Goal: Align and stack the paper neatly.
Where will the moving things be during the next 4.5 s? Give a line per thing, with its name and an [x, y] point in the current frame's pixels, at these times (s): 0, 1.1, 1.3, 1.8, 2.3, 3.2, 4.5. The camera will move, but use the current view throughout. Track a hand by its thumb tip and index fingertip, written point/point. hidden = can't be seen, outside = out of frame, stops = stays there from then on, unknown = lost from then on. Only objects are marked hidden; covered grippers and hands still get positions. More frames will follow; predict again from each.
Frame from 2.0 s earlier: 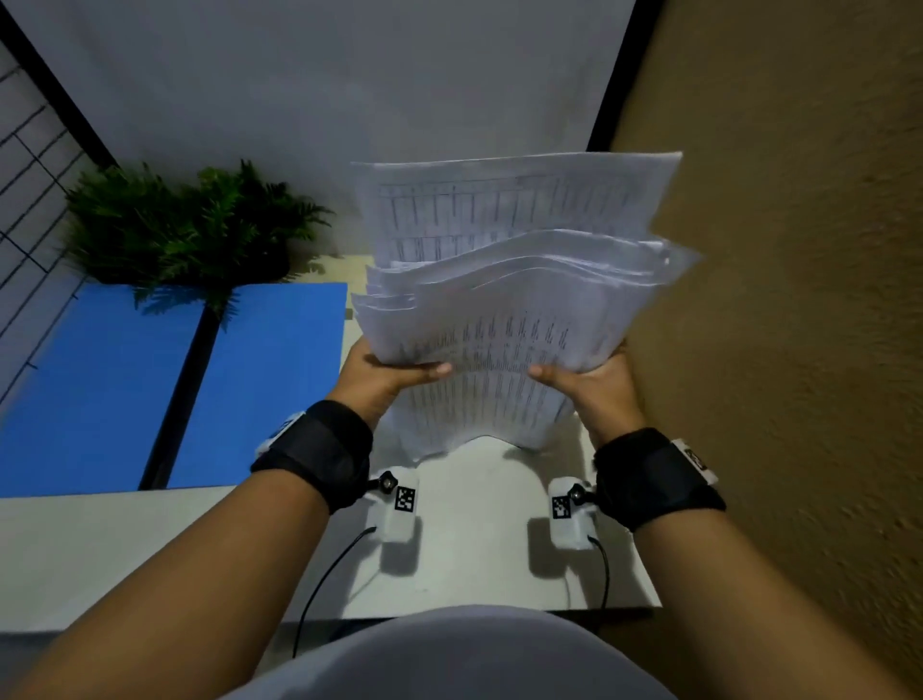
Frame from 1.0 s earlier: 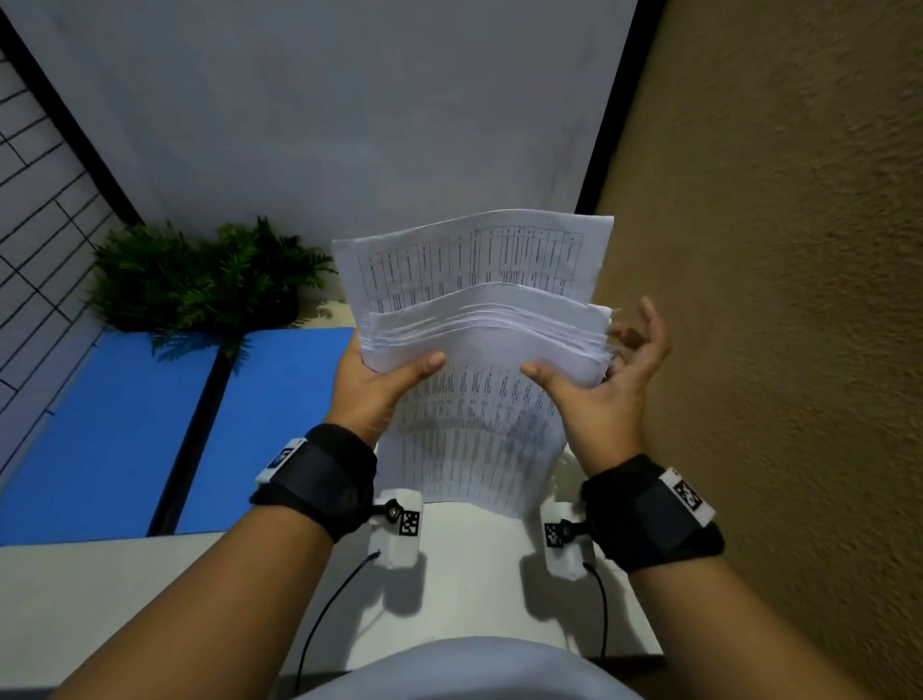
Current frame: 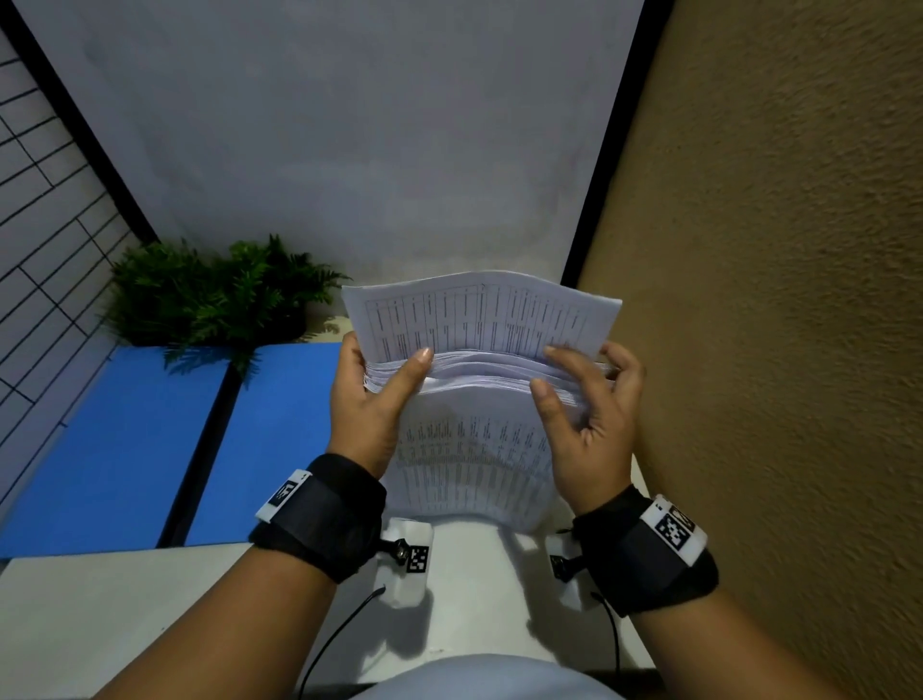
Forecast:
stack of printed paper: [476, 397] [468, 425] [479, 427] [475, 424] [490, 421] [495, 437] [482, 406]
left hand: [420, 353]/[394, 325] [397, 332]/[399, 347] [398, 330]/[402, 347] [444, 393]/[425, 360] [450, 403]/[427, 362] [450, 395]/[436, 362] [405, 334]/[405, 330]
right hand: [543, 384]/[550, 356] [525, 373]/[538, 347] [561, 371]/[615, 336] [516, 415]/[532, 378] [594, 395]/[605, 383] [613, 358]/[588, 351] [534, 386]/[553, 344]

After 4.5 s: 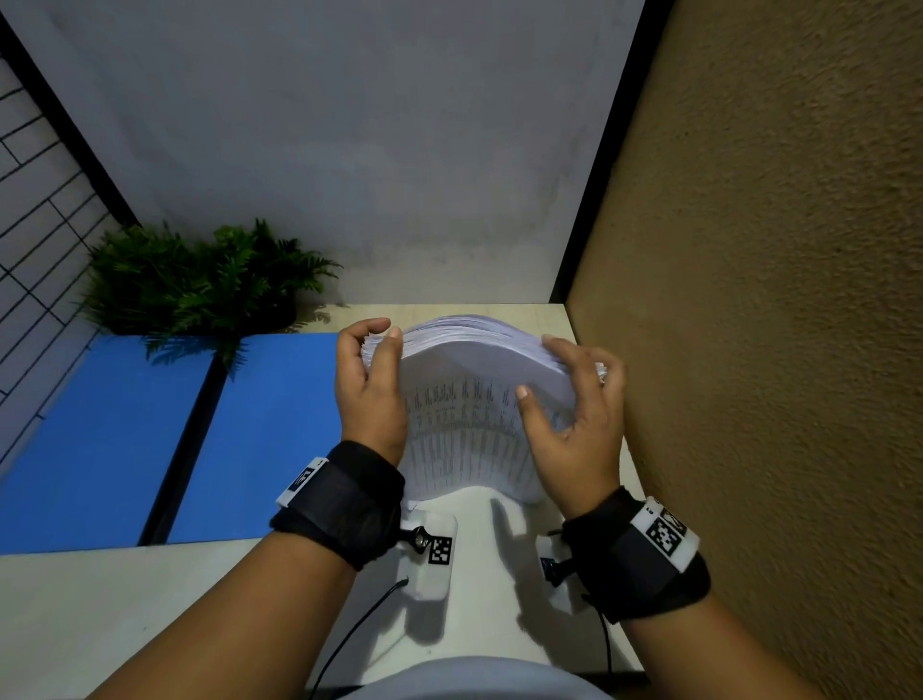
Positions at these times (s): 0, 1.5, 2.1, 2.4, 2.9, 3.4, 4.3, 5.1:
stack of printed paper: [473, 408] [484, 407] [486, 418] [485, 423] [480, 414] [484, 424] [483, 392] [475, 428]
left hand: [392, 332]/[392, 327] [433, 377]/[412, 343] [446, 388]/[416, 351] [453, 408]/[432, 366] [464, 406]/[433, 361] [459, 399]/[440, 371] [424, 369]/[386, 288] [393, 431]/[381, 405]
right hand: [529, 388]/[549, 345] [556, 348]/[584, 318] [543, 390]/[585, 346] [528, 406]/[571, 357] [515, 409]/[560, 358] [515, 403]/[541, 377] [530, 404]/[535, 405] [560, 440]/[580, 410]

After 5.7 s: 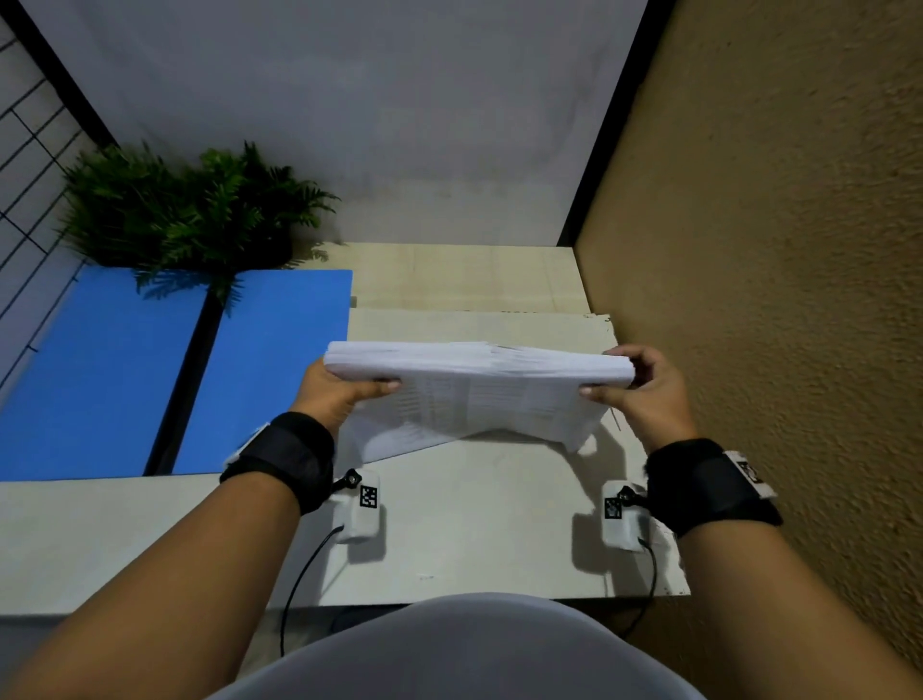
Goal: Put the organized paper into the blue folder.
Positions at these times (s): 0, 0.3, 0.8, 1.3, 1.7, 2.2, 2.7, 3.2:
stack of printed paper: [476, 393] [453, 391] [421, 380] [341, 310] [285, 366] [288, 409] [280, 416] hidden
blue folder: [189, 371] [189, 371] [189, 371] [179, 373] [187, 413] [210, 422] [112, 416] [263, 413]
left hand: [397, 387]/[379, 355] [399, 396]/[381, 364] [327, 395]/[324, 383] [162, 446]/[153, 448] [190, 527]/[181, 535] [50, 493]/[7, 489] [43, 409]/[68, 394] [213, 451]/[215, 432]
right hand: [582, 397]/[606, 361] [541, 394]/[545, 361] [488, 362]/[482, 364] [363, 331]/[375, 310] [311, 371]/[318, 354] [316, 395]/[349, 395] [318, 396]/[352, 396] [346, 394]/[349, 410]

